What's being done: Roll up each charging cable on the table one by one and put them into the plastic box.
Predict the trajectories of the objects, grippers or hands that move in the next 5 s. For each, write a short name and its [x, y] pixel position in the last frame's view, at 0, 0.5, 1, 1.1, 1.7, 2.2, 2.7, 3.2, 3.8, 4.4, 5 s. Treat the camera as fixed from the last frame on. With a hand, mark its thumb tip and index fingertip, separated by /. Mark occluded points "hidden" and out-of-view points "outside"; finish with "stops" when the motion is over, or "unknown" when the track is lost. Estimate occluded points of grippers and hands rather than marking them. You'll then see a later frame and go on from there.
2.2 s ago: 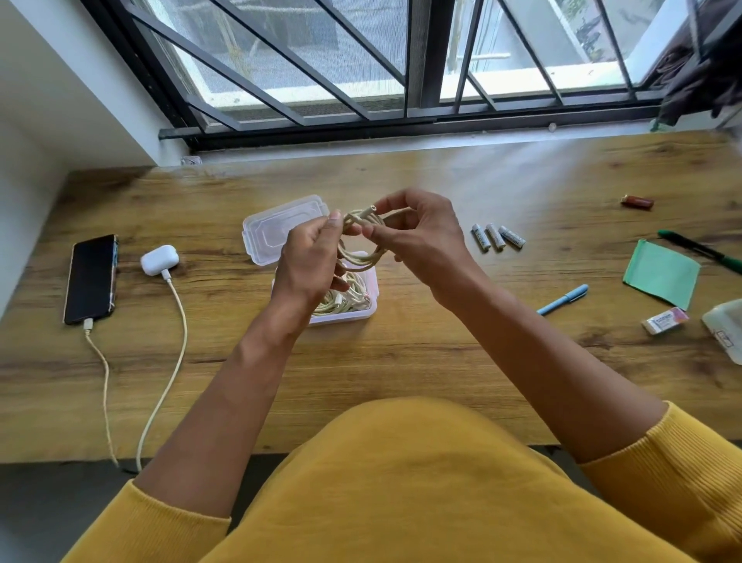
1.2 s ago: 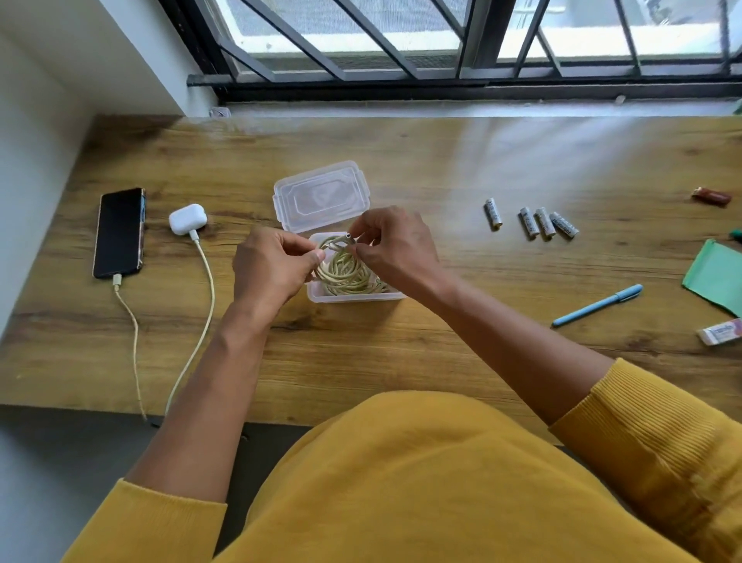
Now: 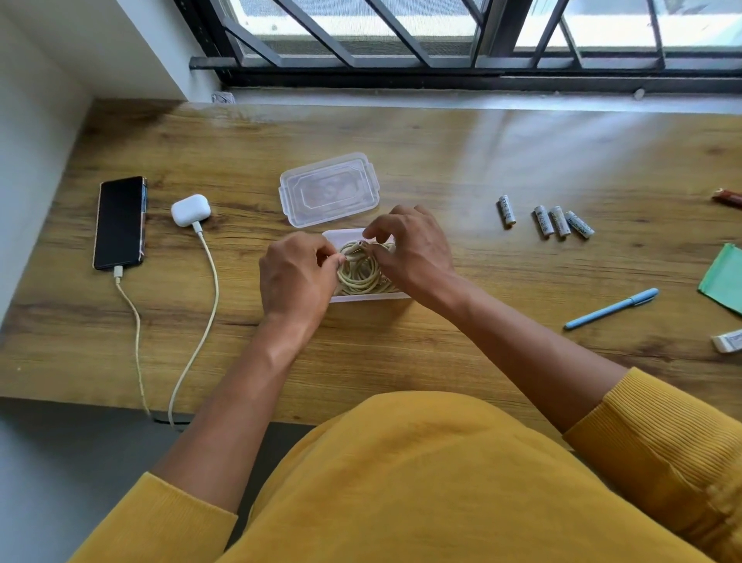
clear plastic lid: [329, 189] [329, 189] [329, 187] [328, 188] [341, 163] [371, 231] [373, 257] stops
left hand: [340, 251]/[335, 253] [300, 215]/[294, 209] [275, 207]/[276, 206] [272, 208]/[284, 206] [269, 173]/[292, 193] [312, 242]/[303, 236] [318, 258]/[313, 262] [325, 258]/[321, 272] [328, 266]/[317, 254] [325, 264]/[319, 262] [329, 266]/[323, 259]
right hand: [366, 242]/[366, 232] [386, 200]/[381, 191] [381, 184]/[378, 172] [381, 188]/[375, 177] [416, 147]/[406, 163] [433, 217]/[431, 210] [422, 252]/[428, 229] [420, 254]/[429, 238] [417, 264]/[425, 248] [421, 261]/[423, 243] [419, 261]/[422, 252]

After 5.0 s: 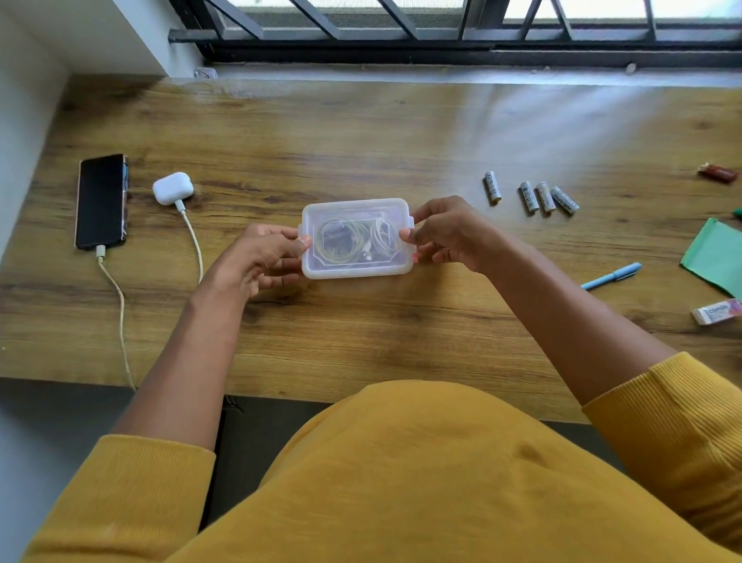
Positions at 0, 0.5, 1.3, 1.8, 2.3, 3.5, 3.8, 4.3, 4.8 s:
coiled beige charging cable: [339, 240] [339, 240] [339, 240] [339, 240] [347, 225] hidden hidden hidden hidden
clear plastic lid: [357, 237] [356, 237] [357, 235] [357, 235] [364, 222] outside outside outside outside
clear plastic box with red latches: [357, 241] [356, 242] [357, 242] [357, 242] [363, 230] outside outside outside outside
left hand: [313, 243]/[307, 236] [310, 238]/[290, 238] [296, 239]/[293, 237] [304, 237]/[294, 240] [307, 219]/[304, 207] outside outside outside outside
right hand: [402, 237]/[407, 228] [400, 234]/[425, 231] [404, 229]/[422, 232] [404, 231]/[418, 233] [418, 224]/[424, 213] outside outside outside outside

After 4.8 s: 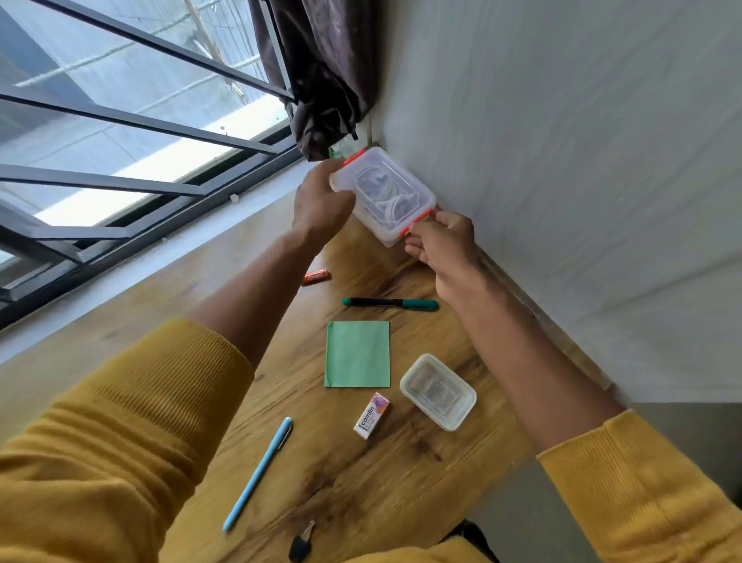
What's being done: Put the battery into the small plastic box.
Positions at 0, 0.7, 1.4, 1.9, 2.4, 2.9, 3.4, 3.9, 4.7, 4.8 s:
small clear plastic box: [438, 391] [438, 391] [368, 400] [192, 484] [170, 499] [184, 497] stops
white AA battery: [195, 399] [195, 399] [195, 399] [195, 399] [195, 399] [195, 399] [196, 392] [114, 503] outside outside
left hand: [354, 200]/[342, 169] [392, 363]/[394, 334] [313, 446]/[320, 407] outside/[109, 546] outside outside/[52, 546] [76, 528]/[94, 497] [47, 524]/[122, 461] outside/[66, 519] outside/[59, 523]
right hand: [412, 225]/[413, 218] [454, 353]/[458, 334] [402, 422]/[406, 392] [193, 500]/[182, 477] [163, 507]/[158, 489] [204, 413]/[196, 394] [195, 405]/[204, 402] [117, 525]/[119, 517] [176, 421]/[179, 411] [169, 420]/[176, 410]

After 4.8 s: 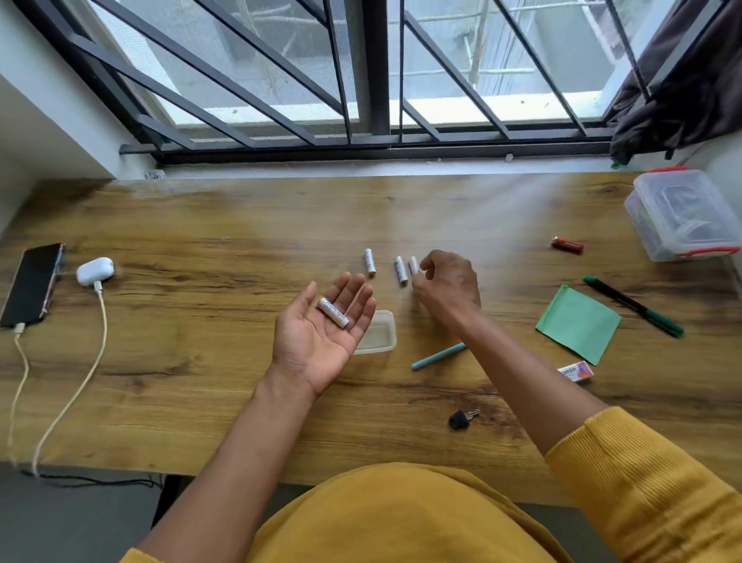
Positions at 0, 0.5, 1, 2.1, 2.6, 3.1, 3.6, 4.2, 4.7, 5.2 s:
white AA battery: [333, 312] [336, 301] [318, 304] [301, 308] [306, 310] [299, 311] [298, 305] [309, 304] [350, 311] [405, 304]
white AA battery: [414, 267] [385, 246] [326, 295] [309, 299] [312, 302] [306, 303] [304, 298] [316, 297] [357, 303] [411, 297]
white AA battery: [401, 270] hidden hidden [381, 257] [321, 282] [312, 295] [309, 290] [322, 289] [364, 297] [421, 291]
white AA battery: [370, 262] [370, 262] [370, 262] [370, 262] [370, 262] [370, 262] [367, 258] [326, 265] [372, 290] [429, 284]
left hand: [324, 284]/[354, 280] [320, 279]/[350, 276] [307, 276]/[337, 268] [292, 279]/[324, 274] [287, 282]/[324, 281] [286, 281]/[318, 277] [284, 276]/[315, 272] [291, 273]/[327, 274] [340, 281]/[377, 282] [404, 273]/[435, 277]
right hand: [420, 272]/[421, 271] [383, 251]/[394, 258] [329, 279]/[335, 283] [379, 269]/[386, 266] [321, 293]/[327, 288] [354, 250]/[359, 242] [363, 261]/[365, 254] [320, 266]/[327, 256] [434, 258]/[431, 254] [559, 244]/[560, 228]

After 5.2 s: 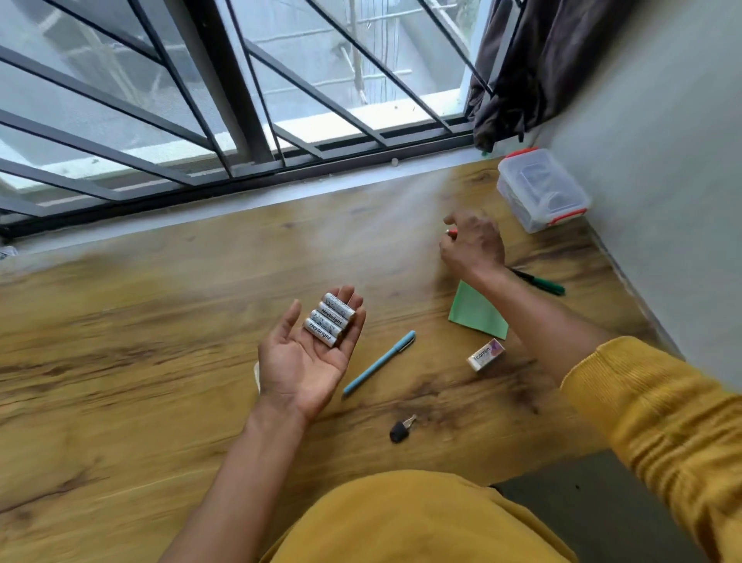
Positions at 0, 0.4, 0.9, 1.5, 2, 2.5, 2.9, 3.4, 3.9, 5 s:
small clear plastic box: [257, 375] [257, 375] [257, 375] [257, 375] [257, 375] [257, 375] [257, 375] [257, 375] [257, 375] [280, 370]
white AA battery: [320, 332] [342, 320] [342, 326] [318, 375] hidden hidden hidden hidden hidden hidden
white AA battery: [326, 323] [349, 312] [347, 317] [321, 365] hidden hidden hidden hidden hidden hidden
white AA battery: [333, 315] [355, 303] [351, 307] [323, 354] hidden hidden hidden hidden hidden hidden
white AA battery: [339, 306] [368, 291] [360, 296] [327, 351] hidden hidden hidden hidden hidden hidden
red battery: [452, 232] [450, 234] [354, 276] [317, 385] [293, 496] outside [282, 562] [263, 415] [272, 367] [289, 366]
left hand: [308, 304]/[342, 298] [331, 293]/[363, 288] [327, 298]/[363, 291] [305, 340]/[338, 330] [301, 429]/[305, 429] outside [303, 523]/[305, 515] [290, 395]/[299, 384] [291, 357]/[296, 354] [249, 369]/[251, 356]
right hand: [450, 237]/[448, 221] [458, 235]/[457, 230] [362, 284]/[362, 271] [336, 355]/[336, 347] [344, 417]/[343, 421] [374, 556]/[368, 556] [317, 531]/[313, 517] [295, 435]/[279, 376] [292, 385]/[282, 343] [300, 365]/[299, 361]

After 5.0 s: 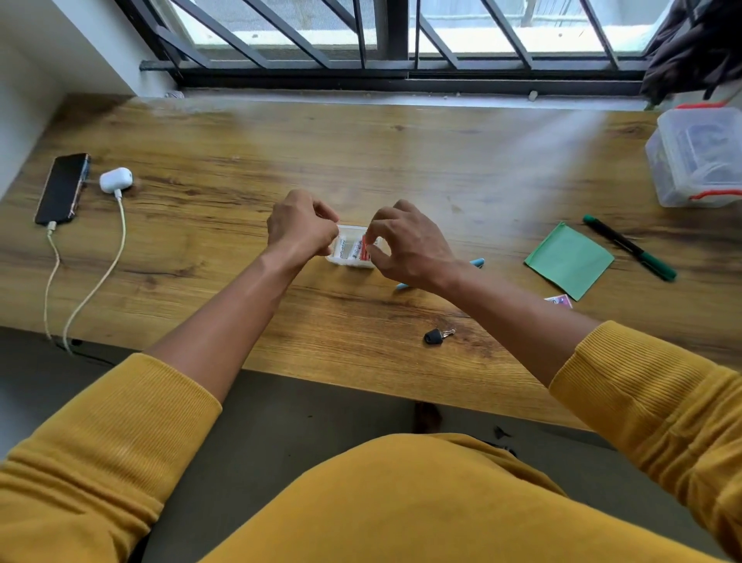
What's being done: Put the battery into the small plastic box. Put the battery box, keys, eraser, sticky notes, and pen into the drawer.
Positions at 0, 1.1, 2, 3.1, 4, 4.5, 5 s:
wooden drawer: [403, 390] [403, 390] [403, 390] [458, 400] [474, 455] [470, 495] [471, 496]
left hand: [327, 234]/[332, 223] [320, 252]/[322, 239] [384, 430]/[402, 427] [354, 392]/[398, 382] [351, 442]/[393, 440] [353, 481]/[385, 486] [377, 547]/[402, 559]
right hand: [369, 246]/[369, 244] [376, 254]/[360, 246] [452, 401]/[429, 401] [518, 421]/[480, 398] [514, 472]/[474, 452] [509, 513]/[474, 494] [489, 555]/[461, 557]

